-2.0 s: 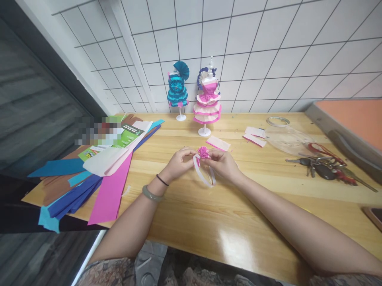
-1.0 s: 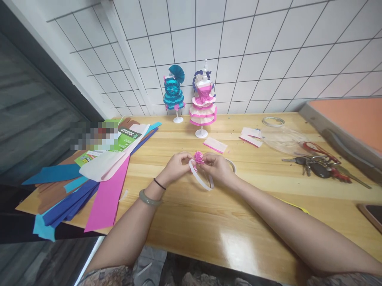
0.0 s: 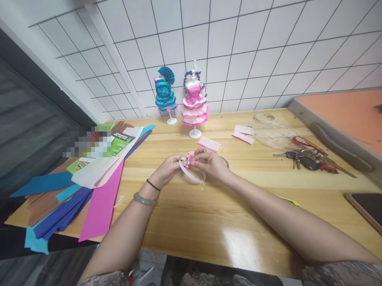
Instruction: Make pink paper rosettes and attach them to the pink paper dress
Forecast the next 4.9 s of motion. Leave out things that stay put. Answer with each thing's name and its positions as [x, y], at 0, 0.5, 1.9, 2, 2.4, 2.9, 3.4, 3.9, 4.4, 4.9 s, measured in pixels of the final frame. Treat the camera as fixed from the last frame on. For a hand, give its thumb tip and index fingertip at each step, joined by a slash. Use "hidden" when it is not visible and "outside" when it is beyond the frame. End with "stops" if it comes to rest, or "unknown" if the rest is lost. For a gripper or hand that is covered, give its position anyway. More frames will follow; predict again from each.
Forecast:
white tape backing strip: [191, 177] [190, 180] [189, 180] [189, 180] [189, 183] [189, 187] [189, 188] [188, 187] stops
right hand: [190, 164]/[189, 163] [189, 162]/[188, 160] [192, 161]/[191, 163] [192, 161]/[191, 163] [191, 163]/[191, 163] [189, 163]/[190, 163] [188, 163]/[189, 163] [187, 163]/[189, 163] [190, 161]/[189, 162] [189, 164]/[193, 146]

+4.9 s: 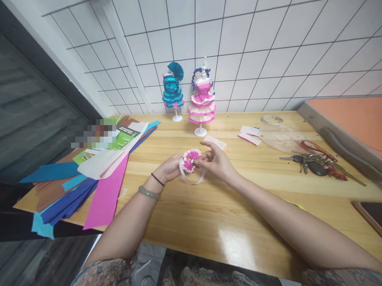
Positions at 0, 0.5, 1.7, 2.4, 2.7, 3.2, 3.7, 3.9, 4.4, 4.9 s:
pink and white paper rosette: [191, 160] [192, 159] [197, 156] stops
white tape backing strip: [191, 182] [190, 183] [198, 171] [197, 179] [197, 180] [196, 185] [198, 186] [199, 184] [196, 186] [195, 187]
right hand: [194, 161]/[199, 144] [194, 164]/[190, 157] [198, 159]/[201, 163] [198, 158]/[199, 159] [199, 157]/[200, 159] [198, 156]/[201, 162] [201, 151]/[200, 162] [201, 152]/[200, 162] [202, 148]/[201, 152] [207, 148]/[206, 149]

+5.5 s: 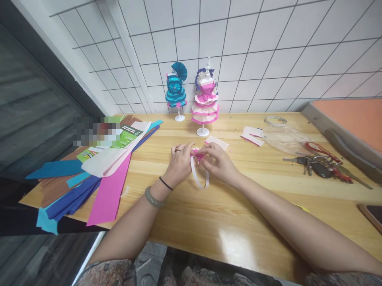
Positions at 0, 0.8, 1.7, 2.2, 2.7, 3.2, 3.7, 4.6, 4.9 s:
pink and white paper rosette: [197, 154] [196, 156] [190, 152] [189, 149] [189, 151] [189, 154] [189, 151] [189, 152] [192, 152]
white tape backing strip: [199, 183] [203, 190] [206, 187] [205, 182] [212, 199] [216, 195] [201, 211] [208, 212] [213, 211]
black thread snips: hidden hidden hidden hidden [258, 197] [263, 197] [269, 198] [204, 171] [205, 172]
left hand: [195, 158]/[196, 145] [194, 159]/[187, 139] [191, 156]/[184, 139] [191, 154]/[184, 138] [191, 155]/[185, 140] [189, 158]/[184, 140] [189, 159]/[186, 139] [190, 156]/[187, 138] [193, 158]/[190, 140]
right hand: [203, 158]/[197, 153] [201, 165]/[198, 167] [215, 143]/[212, 142] [192, 168]/[202, 175] [200, 188]/[208, 201] [275, 200]/[270, 190] [290, 213]/[275, 196] [200, 175]/[203, 180] [205, 176]/[204, 179]

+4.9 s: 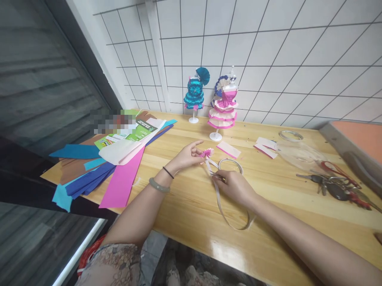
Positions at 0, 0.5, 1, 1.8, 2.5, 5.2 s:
white tape backing strip: [222, 213] [223, 212] [218, 210] [215, 208] [207, 207] [227, 201]
black thread snips: [218, 174] [219, 165] [217, 156] [215, 154] [212, 154] hidden
right hand: [216, 179]/[215, 182] [217, 168]/[220, 172] [217, 158]/[220, 161] [213, 156]/[221, 162] [211, 156]/[224, 160] [228, 176]/[227, 179]

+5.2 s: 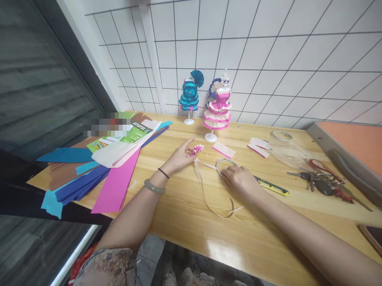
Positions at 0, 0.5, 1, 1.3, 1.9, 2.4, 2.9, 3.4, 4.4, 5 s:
pink and white paper rosette: [198, 149] [201, 151] [212, 153] [211, 155] [211, 149] [209, 148] [209, 148] [204, 148] [204, 149] [207, 155]
thin roll of tape: [227, 167] [259, 167] [262, 168] stops
left hand: [198, 157]/[195, 138] [198, 157]/[202, 139] [203, 159]/[216, 144] [205, 159]/[214, 143] [205, 156]/[210, 140] [205, 155]/[208, 139] [205, 156]/[207, 139] [204, 154]/[196, 139] [202, 154]/[200, 139] [202, 159]/[209, 140]
right hand: [223, 176]/[223, 179] [257, 174]/[256, 176] [207, 158]/[208, 154] [208, 160]/[212, 147] [208, 154]/[210, 164] [210, 158]/[211, 158] [211, 157]/[211, 155] [209, 161]/[210, 158] [215, 157]/[213, 156] [212, 160]/[209, 149]

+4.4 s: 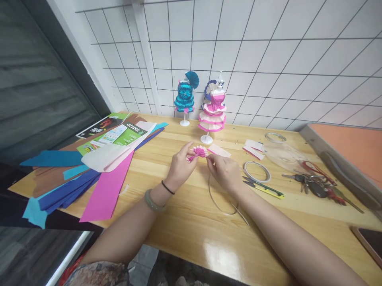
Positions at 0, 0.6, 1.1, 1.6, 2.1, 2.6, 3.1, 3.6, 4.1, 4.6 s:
pink and white paper rosette: [199, 153] [202, 158] [201, 163] [202, 164] [200, 165] [203, 162] [202, 163] [200, 159] [201, 154] [204, 164]
left hand: [197, 157]/[195, 142] [197, 162]/[204, 143] [204, 166]/[206, 144] [201, 161]/[196, 141] [193, 148]/[193, 145] [205, 165]/[198, 145] [204, 166]/[199, 147] [201, 160]/[193, 141] [199, 157]/[193, 146] [200, 158]/[195, 155]
right hand: [210, 160]/[208, 160] [207, 164]/[204, 153] [208, 165]/[200, 150] [206, 166]/[200, 150] [203, 168]/[206, 144] [203, 164]/[212, 144] [203, 165]/[209, 146] [207, 161]/[210, 146] [210, 158]/[212, 147] [208, 162]/[210, 148]

